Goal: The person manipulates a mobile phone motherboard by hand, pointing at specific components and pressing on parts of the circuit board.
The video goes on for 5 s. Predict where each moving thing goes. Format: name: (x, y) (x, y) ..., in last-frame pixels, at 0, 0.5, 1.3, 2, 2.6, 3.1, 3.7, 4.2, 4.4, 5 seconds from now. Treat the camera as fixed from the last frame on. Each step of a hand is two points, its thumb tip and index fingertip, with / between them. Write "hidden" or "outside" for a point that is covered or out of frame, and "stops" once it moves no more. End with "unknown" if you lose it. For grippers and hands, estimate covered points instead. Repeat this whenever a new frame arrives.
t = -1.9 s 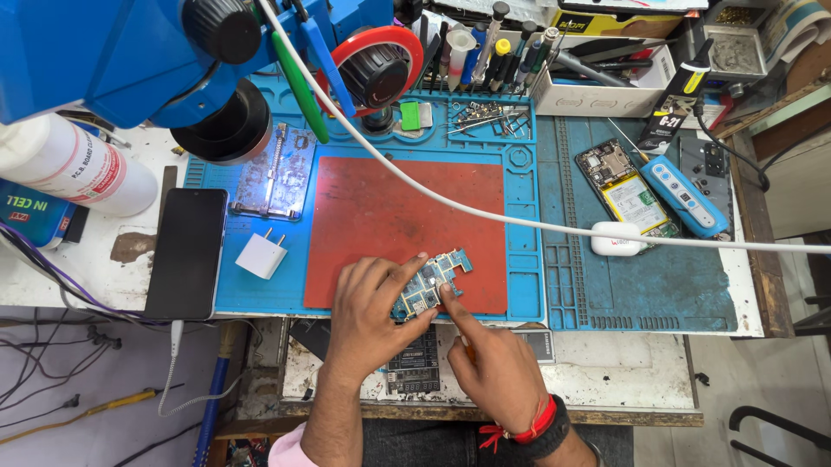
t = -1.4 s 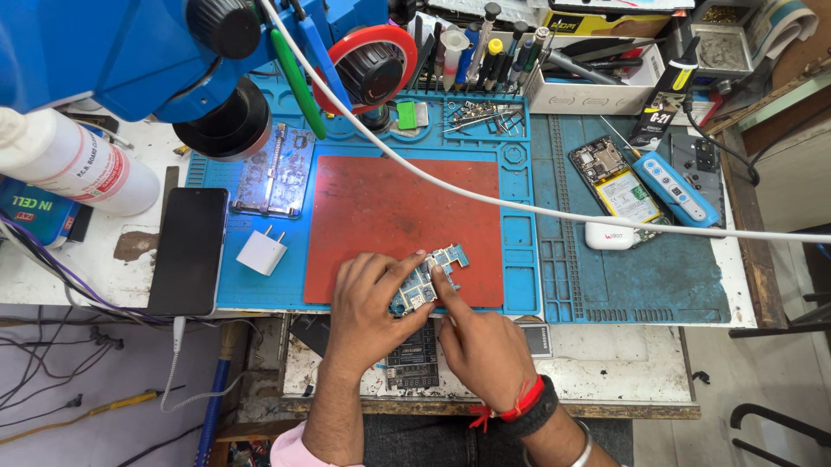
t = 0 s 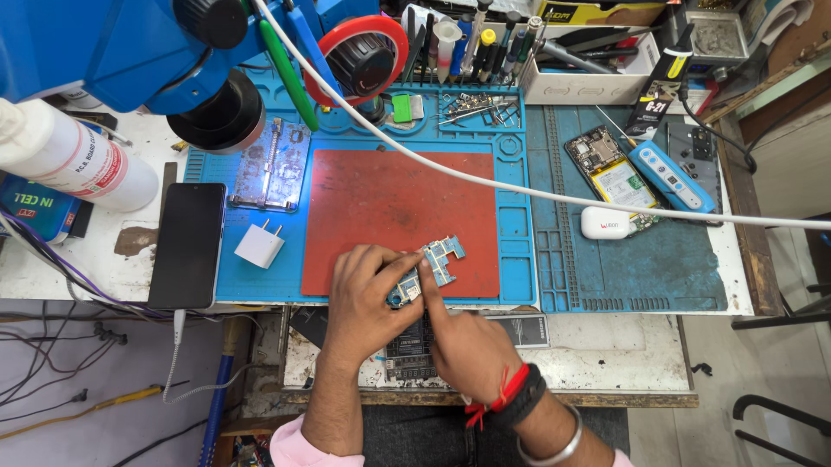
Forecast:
left hand: (419, 295)/(416, 255) (419, 295)/(416, 252) (416, 303)/(416, 235) (416, 301)/(419, 241) stops
right hand: (445, 340)/(435, 260) (444, 343)/(433, 263) (445, 335)/(429, 254) (453, 349)/(431, 269) (453, 352)/(428, 275) (449, 342)/(424, 263) (462, 343)/(431, 266) (462, 339)/(433, 262) (465, 344)/(437, 266) (467, 349)/(450, 268)

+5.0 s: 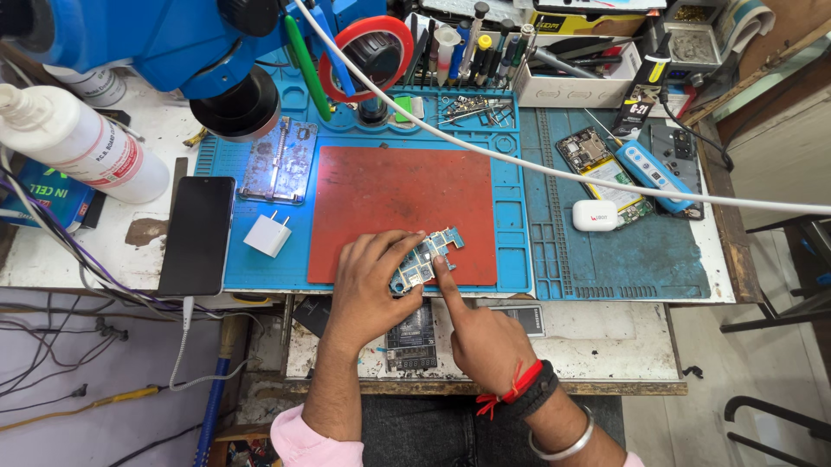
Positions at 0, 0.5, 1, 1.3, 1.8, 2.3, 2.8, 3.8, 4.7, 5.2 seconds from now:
right hand: (465, 335)/(449, 255) (466, 327)/(447, 247) (465, 327)/(445, 248) (464, 322)/(444, 245) (462, 330)/(444, 250) (465, 329)/(443, 253) (464, 337)/(443, 258) (460, 334)/(439, 256) (448, 319)/(428, 244) (447, 323)/(431, 247)

